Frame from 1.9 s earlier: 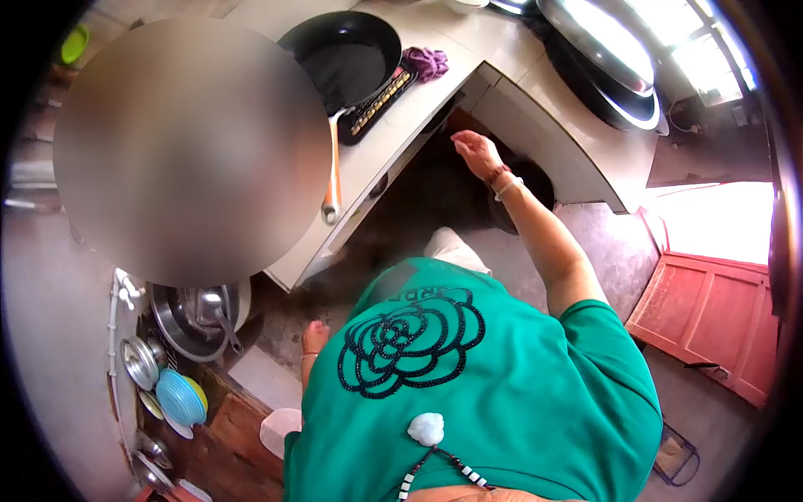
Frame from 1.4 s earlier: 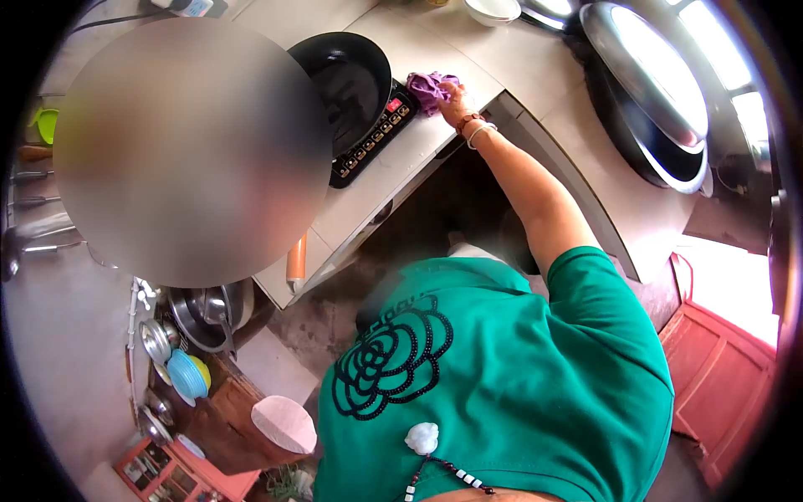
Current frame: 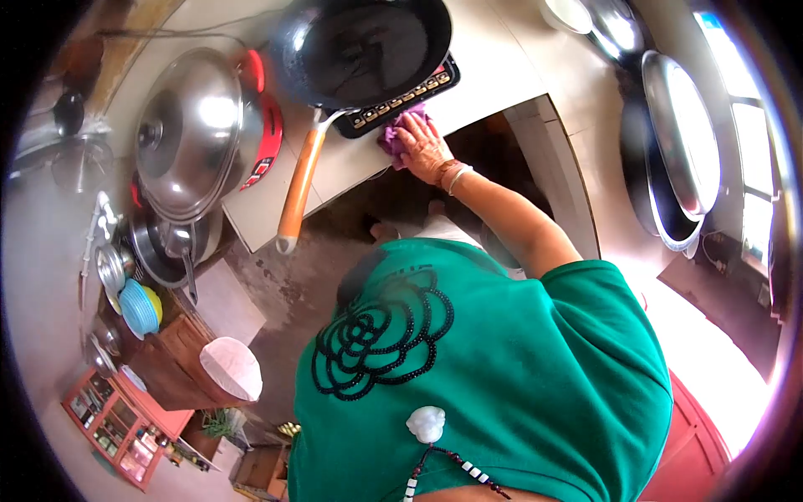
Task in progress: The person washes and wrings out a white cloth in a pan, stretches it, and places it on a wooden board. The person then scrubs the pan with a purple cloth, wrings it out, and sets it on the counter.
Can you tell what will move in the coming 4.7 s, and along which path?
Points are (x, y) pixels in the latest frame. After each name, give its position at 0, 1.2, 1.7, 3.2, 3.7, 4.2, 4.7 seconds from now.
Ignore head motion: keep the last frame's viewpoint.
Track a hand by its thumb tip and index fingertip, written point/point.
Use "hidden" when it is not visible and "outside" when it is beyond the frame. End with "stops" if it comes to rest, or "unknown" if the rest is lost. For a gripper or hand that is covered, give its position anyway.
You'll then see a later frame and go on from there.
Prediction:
purple cloth: (401, 136) (225, 247) (238, 222) (342, 150) (408, 132) (503, 64) outside
left hand: (336, 319)/(332, 315) (300, 325)/(295, 318) (259, 218)/(243, 208) (303, 166)/(313, 155) (275, 221)/(280, 215) (298, 226)/(291, 215) (284, 209)/(265, 202)
right hand: (405, 154)/(397, 128) (252, 243)/(231, 233) (378, 208)/(375, 205) (340, 181)/(331, 165) (418, 137)/(416, 126) (516, 70)/(513, 68) outside

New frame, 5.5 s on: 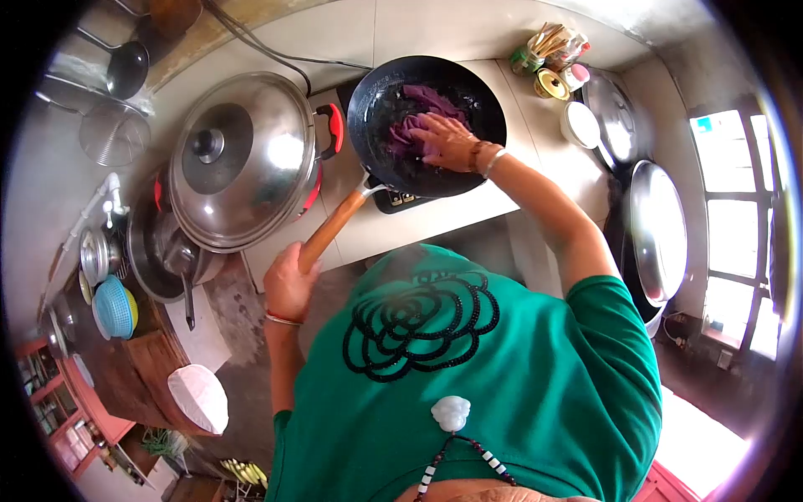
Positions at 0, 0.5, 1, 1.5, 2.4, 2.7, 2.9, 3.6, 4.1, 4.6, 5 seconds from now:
purple cloth: (420, 122) (415, 120) (448, 125) (420, 85) (419, 128) (417, 140) (412, 134) (401, 131) (420, 131) (427, 115) (436, 102)
left hand: (318, 261)/(302, 244) (318, 261)/(301, 244) (317, 258)/(297, 243) (310, 257)/(301, 244) (315, 258)/(301, 249) (316, 265)/(295, 242) (320, 249)/(295, 216) (387, 117)/(410, 125) (411, 114)/(423, 116) (378, 107)/(373, 109) (359, 106)/(367, 107)
right hand: (429, 156)/(417, 127) (403, 149)/(395, 125) (471, 108)/(462, 107) (416, 83)/(418, 72) (429, 92)/(416, 101) (434, 116)/(442, 102) (428, 141)/(426, 117) (411, 140)/(408, 133) (424, 115)/(422, 119) (469, 87)/(457, 92) (485, 53)/(467, 44)

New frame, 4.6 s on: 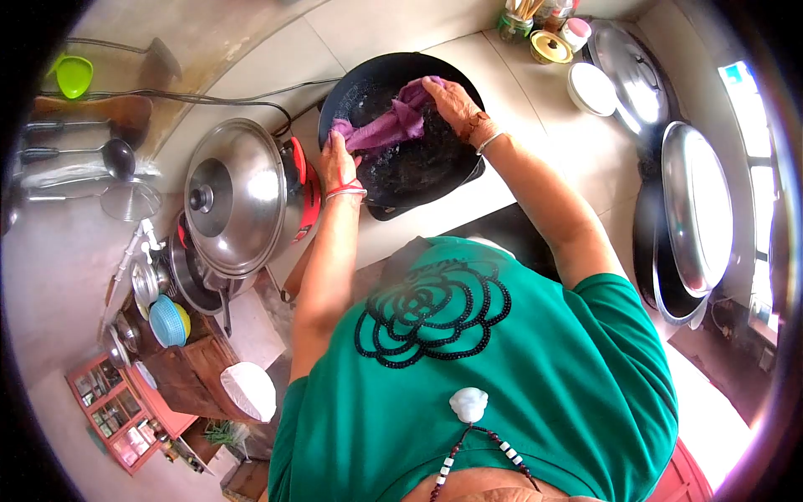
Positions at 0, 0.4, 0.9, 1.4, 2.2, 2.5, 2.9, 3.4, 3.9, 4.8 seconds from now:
purple cloth: (389, 123) (382, 113) (390, 147) (374, 140) (392, 142) (396, 165) (388, 147) (386, 132) (389, 172) (399, 160)
left hand: (335, 129)/(340, 127) (319, 132)/(332, 127) (349, 145)/(338, 142) (355, 143)/(342, 146) (367, 146)/(360, 137) (349, 128)/(373, 119) (354, 129)/(387, 123) (367, 126)/(388, 121) (410, 159)/(404, 156) (407, 159)/(401, 148)
right hand: (424, 82)/(417, 89) (398, 52)/(380, 48) (421, 103)/(414, 86) (393, 139)/(397, 131) (409, 141)/(415, 130) (376, 148)/(372, 140) (386, 112)/(386, 102) (391, 169)/(379, 148) (401, 165)/(366, 142) (418, 175)/(408, 166)

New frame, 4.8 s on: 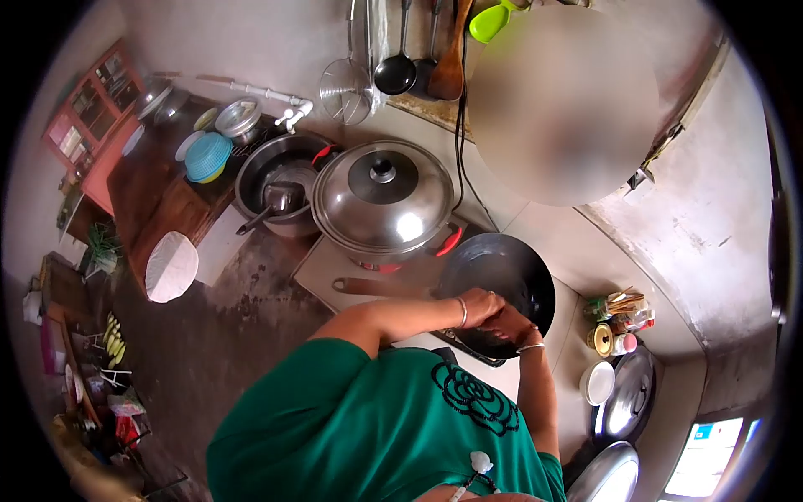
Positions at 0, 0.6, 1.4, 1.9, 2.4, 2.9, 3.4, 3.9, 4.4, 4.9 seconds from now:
purple cloth: (507, 313) (523, 314) (506, 286) (495, 298) (495, 288) (501, 333) (470, 403) outside outside (383, 501)
left hand: (491, 315)/(495, 306) (534, 317)/(523, 318) (509, 310)/(508, 302) (488, 311)/(487, 297) (492, 291)/(496, 284) (503, 333)/(500, 329) (473, 394)/(482, 393) (420, 488)/(426, 489) outside (387, 490)/(394, 490)
right hand: (485, 328)/(483, 318) (539, 293)/(530, 258) (511, 279)/(506, 272) (506, 292)/(505, 283) (521, 289)/(511, 288) (512, 340)/(515, 317) (486, 414)/(482, 404) outside outside outside

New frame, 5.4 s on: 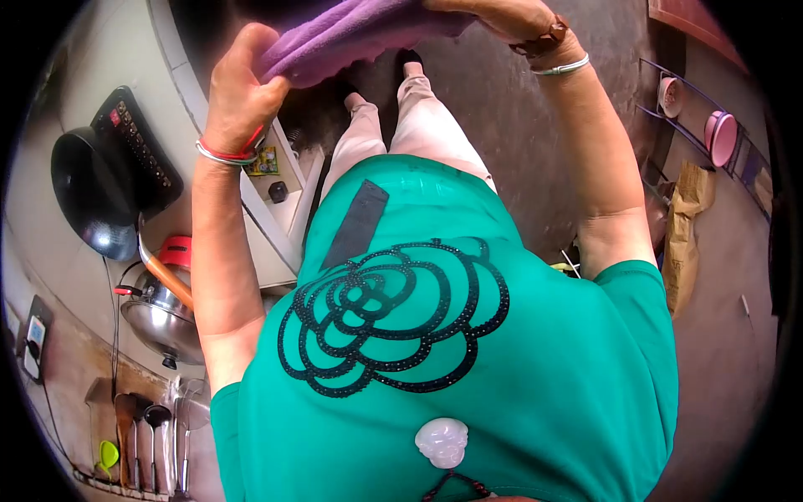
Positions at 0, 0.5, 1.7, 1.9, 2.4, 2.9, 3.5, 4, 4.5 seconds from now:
purple cloth: (351, 35) (405, 52) (372, 108) (443, 129) (433, 84) (455, 111) (392, 134) (508, 114) (408, 145)
left hand: (281, 65)/(276, 49) (314, 80)/(321, 64) (382, 204)/(414, 201) (366, 204)/(404, 200) (388, 226)/(426, 213) (399, 295)/(430, 241) (430, 317)/(444, 240) (448, 322)/(473, 236) (464, 328)/(484, 241)
right hand: outside (456, 43)/(435, 35) (424, 167)/(412, 164) (507, 155)/(500, 154) (388, 178)/(377, 169) (493, 152)/(489, 143) (461, 186)/(445, 179) (495, 184)/(484, 171) (475, 176)/(465, 166)

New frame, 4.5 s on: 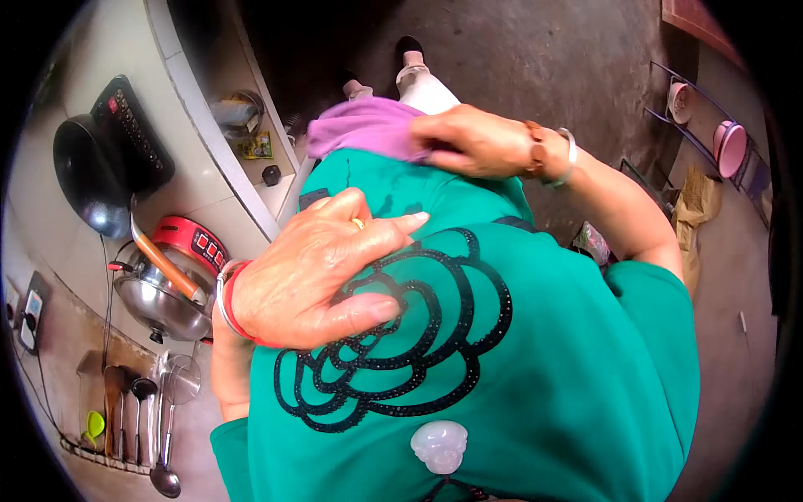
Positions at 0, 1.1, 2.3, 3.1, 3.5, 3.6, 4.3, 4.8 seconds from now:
purple cloth: (364, 131) (423, 103) (442, 93) (333, 82) (356, 54) (323, 75) outside outside
left hand: (388, 315)/(418, 226) (404, 330)/(426, 232) (412, 137)/(442, 39) (233, 40)/(240, 34) (214, 59)/(219, 53) (174, 97)/(188, 88) (152, 19)/(156, 15) unknown
right hand: (433, 162)/(422, 151) (435, 109)/(427, 103) (502, 100)/(492, 80) (502, 92)/(506, 58) (522, 69)/(529, 66) (518, 59)/(524, 57) (591, 11)/(582, 6) unknown

